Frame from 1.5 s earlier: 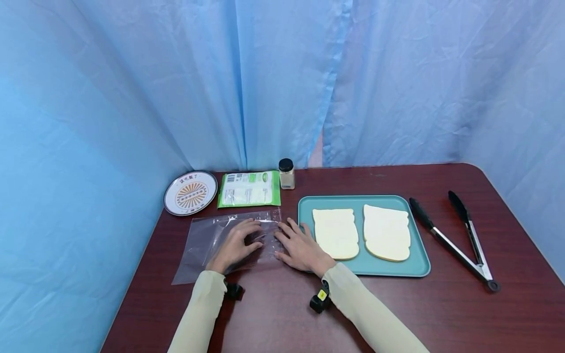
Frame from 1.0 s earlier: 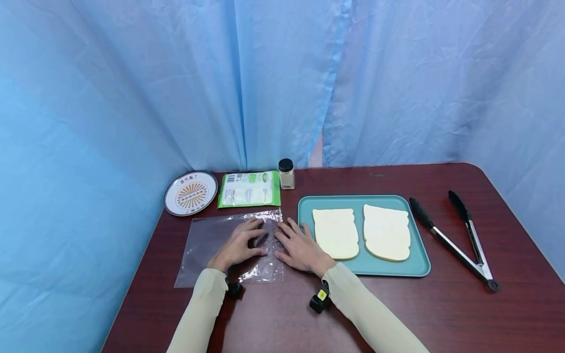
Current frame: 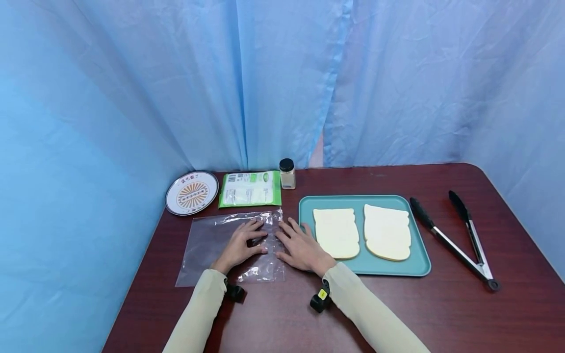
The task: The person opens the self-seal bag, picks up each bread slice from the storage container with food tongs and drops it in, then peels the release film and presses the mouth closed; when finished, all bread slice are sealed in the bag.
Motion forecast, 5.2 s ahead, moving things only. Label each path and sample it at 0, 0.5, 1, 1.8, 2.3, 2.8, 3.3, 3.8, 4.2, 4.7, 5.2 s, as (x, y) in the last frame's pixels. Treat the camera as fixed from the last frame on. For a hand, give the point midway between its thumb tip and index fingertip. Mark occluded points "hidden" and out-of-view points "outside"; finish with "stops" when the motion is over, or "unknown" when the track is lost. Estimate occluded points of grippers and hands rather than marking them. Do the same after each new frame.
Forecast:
left hand: (272, 240) (271, 240) (270, 237) (266, 234) stops

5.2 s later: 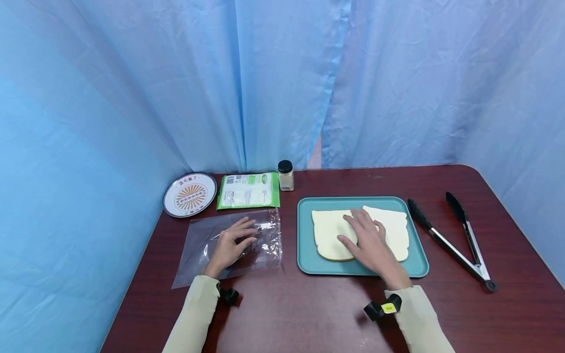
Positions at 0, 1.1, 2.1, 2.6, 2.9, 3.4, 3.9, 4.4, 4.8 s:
steel food tongs with black tips: (457, 242) (457, 242) (457, 242) (456, 242) (456, 241) (458, 243) (463, 247) (456, 254) (441, 267)
right hand: (345, 226) (422, 222) (457, 231) (456, 232) (457, 232) (461, 232) (465, 236) (457, 244) (444, 258)

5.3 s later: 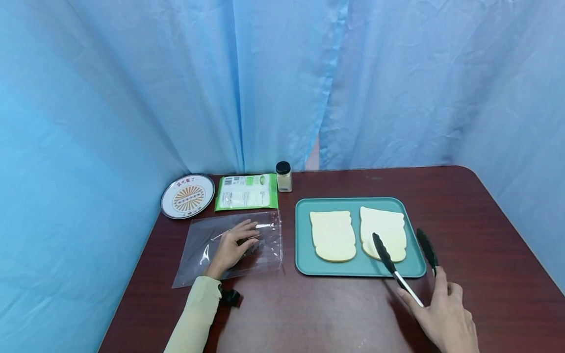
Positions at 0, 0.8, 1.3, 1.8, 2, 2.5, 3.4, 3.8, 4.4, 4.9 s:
steel food tongs with black tips: (419, 280) (409, 286) (401, 287) (397, 288) (397, 288) (398, 287) (406, 286) (408, 286) (411, 284) (402, 281)
white bread slice: (383, 234) (383, 234) (383, 234) (383, 234) (383, 234) (384, 234) (386, 232) (385, 231) (380, 229) (363, 228)
right hand: (423, 273) (409, 279) (403, 281) (399, 283) (398, 283) (401, 284) (407, 284) (412, 286) (415, 283) (407, 282)

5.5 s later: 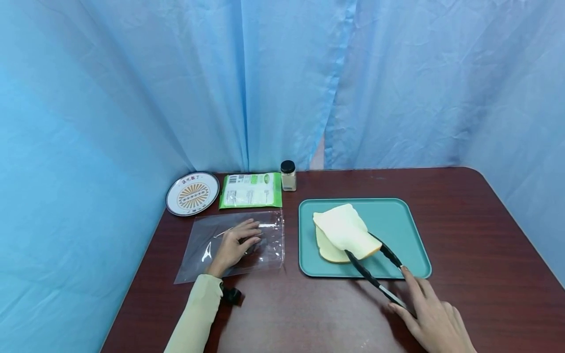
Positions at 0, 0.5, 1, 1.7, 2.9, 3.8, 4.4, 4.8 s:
steel food tongs with black tips: (393, 277) (381, 274) (368, 268) (359, 262) (344, 255) (334, 251) (327, 249) (325, 248)
white bread slice: (346, 230) (328, 233) (312, 236) (303, 237) (288, 244) (278, 244) (271, 243) (270, 242)
right hand: (396, 282) (385, 277) (374, 271) (365, 262) (350, 256) (339, 252) (332, 249) (331, 247)

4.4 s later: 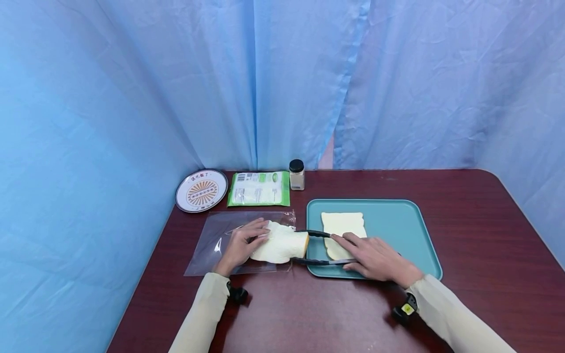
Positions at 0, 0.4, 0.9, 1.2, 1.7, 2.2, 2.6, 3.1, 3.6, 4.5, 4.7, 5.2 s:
steel food tongs with black tips: (335, 250) (333, 248) (331, 247) (327, 247) (325, 247) (324, 246) (321, 246) (317, 245) (314, 246) (308, 245) stops
white bread slice: (278, 242) (278, 241) (276, 241) (272, 241) (269, 241) (270, 241) (268, 242) (266, 243) (262, 243) stops
right hand: (340, 250) (339, 248) (337, 248) (333, 247) (330, 247) (329, 246) (326, 246) (323, 246) (318, 245) (313, 244) stops

